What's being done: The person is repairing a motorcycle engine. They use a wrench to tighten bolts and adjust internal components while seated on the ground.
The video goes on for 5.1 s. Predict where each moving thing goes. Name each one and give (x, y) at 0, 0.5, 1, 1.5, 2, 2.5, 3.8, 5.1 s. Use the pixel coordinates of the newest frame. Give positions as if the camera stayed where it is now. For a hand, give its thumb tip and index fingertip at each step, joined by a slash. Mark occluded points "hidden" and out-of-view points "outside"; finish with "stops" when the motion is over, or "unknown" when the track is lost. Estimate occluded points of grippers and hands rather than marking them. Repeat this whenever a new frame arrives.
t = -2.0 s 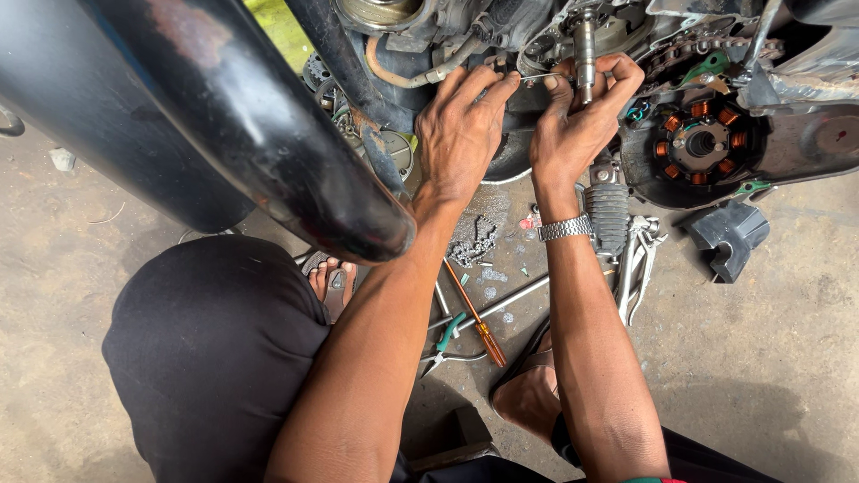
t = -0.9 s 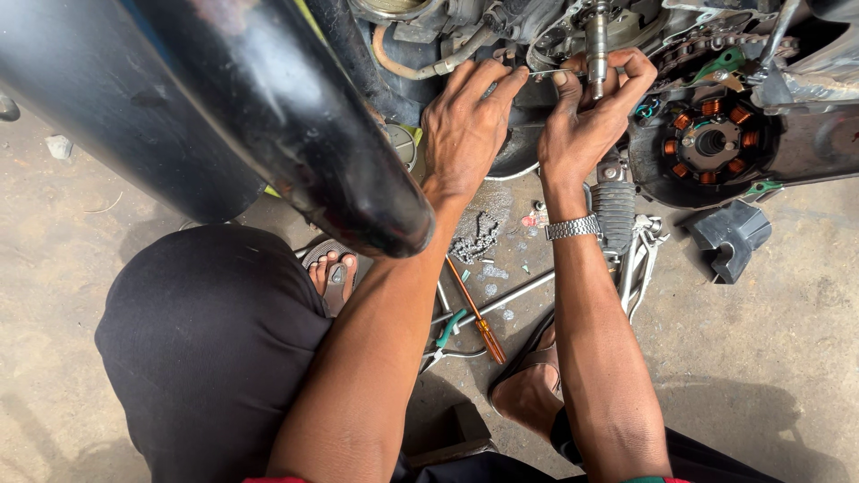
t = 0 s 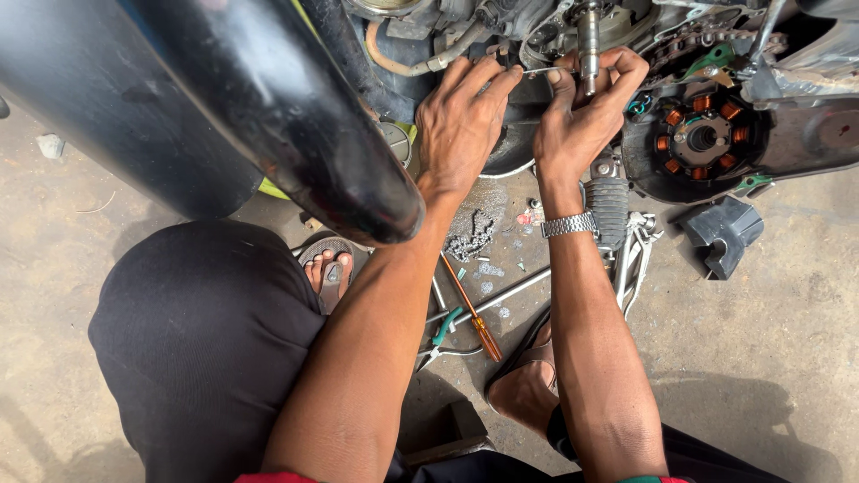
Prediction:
thin flat metal blade: (536, 71) (535, 74) (524, 145) hidden hidden hidden (559, 133) (506, 115)
left hand: (504, 95)/(517, 66) (500, 92)/(512, 74) (495, 148)/(514, 136) (490, 194)/(503, 164) (463, 217)/(473, 205) (456, 247)/(466, 235) (530, 103)/(521, 88) (497, 101)/(486, 89)
right hand: (560, 66)/(603, 62) (551, 72)/(593, 56) (526, 152)/(606, 75) (517, 205)/(518, 174) (507, 132)/(540, 94) (476, 110)/(498, 120) (551, 137)/(542, 130) (526, 135)/(537, 123)

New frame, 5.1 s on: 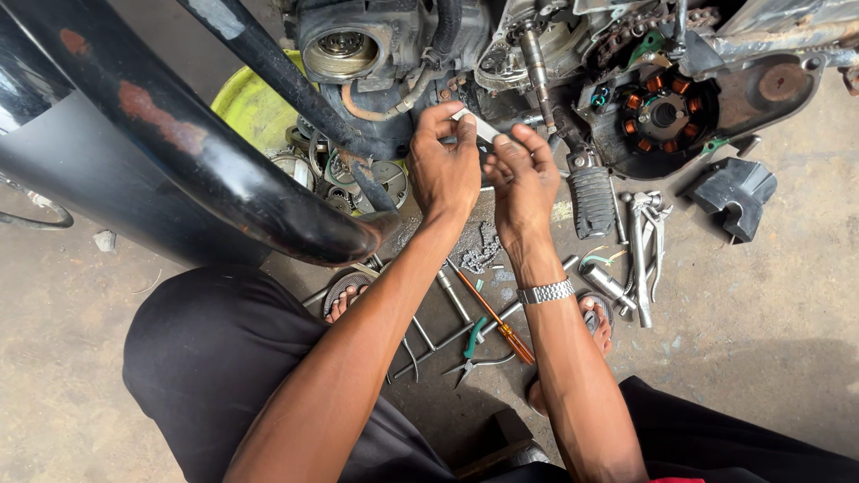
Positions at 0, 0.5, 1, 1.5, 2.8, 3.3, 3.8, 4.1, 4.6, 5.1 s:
thin flat metal blade: (482, 129) (494, 126) (467, 90) (472, 86) (477, 88) (477, 89) (479, 90) (477, 91) (481, 88) (481, 97)
left hand: (469, 119)/(458, 110) (486, 138)/(486, 111) (469, 99)/(460, 99) (479, 99)/(461, 95) (480, 107)/(470, 106) (484, 110)/(471, 111) (484, 110)/(471, 114) (476, 110)/(468, 105) (484, 107)/(471, 109) (477, 113)/(469, 109)
right hand: (504, 142)/(512, 129) (510, 127)/(520, 129) (490, 133)/(495, 120) (475, 108)/(471, 111) (476, 102)/(462, 112) (477, 106)/(464, 111) (478, 105)/(466, 114) (477, 104)/(464, 112) (479, 103)/(465, 114) (481, 116)/(475, 119)

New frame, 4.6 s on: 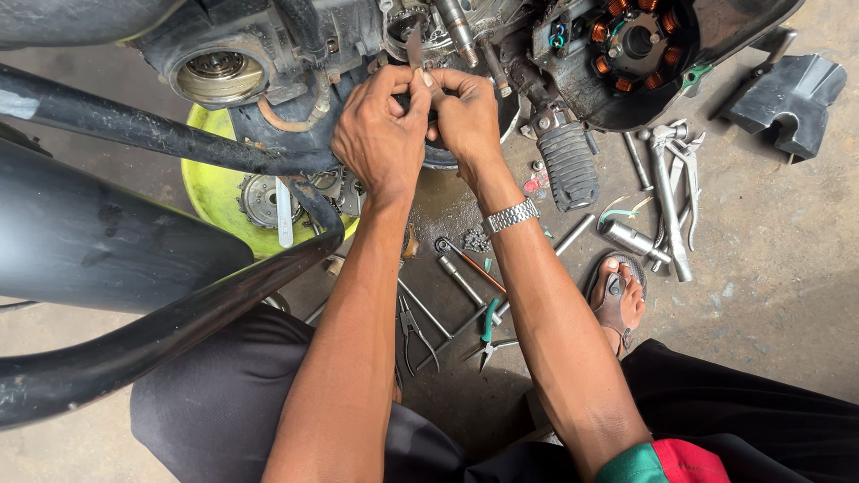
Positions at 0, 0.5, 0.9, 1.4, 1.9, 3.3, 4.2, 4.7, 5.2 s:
thin flat metal blade: (416, 55) (419, 65) (413, 60) (424, 98) hidden (417, 76) (418, 74) (418, 77) (421, 81)
left hand: (422, 78)/(409, 83) (416, 86)/(407, 84) (410, 88)/(401, 89) (407, 99)/(409, 84) (416, 101)/(410, 91) (401, 76)/(391, 79) (404, 74)/(393, 76) (404, 77)/(394, 83) (406, 83)/(394, 89)
right hand: (421, 72)/(410, 88) (426, 87)/(423, 91) (432, 77)/(427, 85) (425, 113)/(453, 82) (414, 103)/(420, 74) (430, 75)/(436, 73) stops

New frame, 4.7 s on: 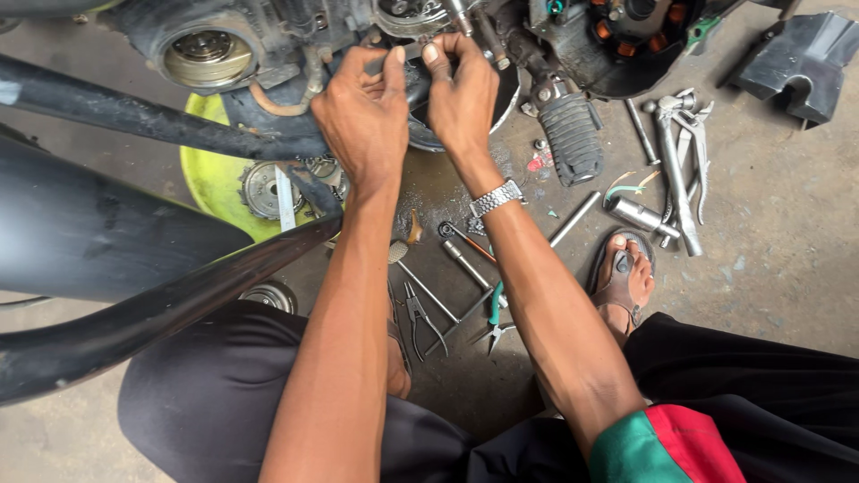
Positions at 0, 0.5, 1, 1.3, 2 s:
thin flat metal blade: (412, 52) (415, 56) (424, 66) (425, 78) (439, 103)
left hand: (397, 51)/(387, 58) (400, 58)/(387, 65) (406, 75)/(394, 81) (402, 92)/(396, 103) (427, 101)/(420, 98)
right hand: (430, 46)/(436, 47) (428, 50)/(432, 49) (440, 47)/(432, 57) (457, 59)/(452, 73) (461, 103)/(463, 89)

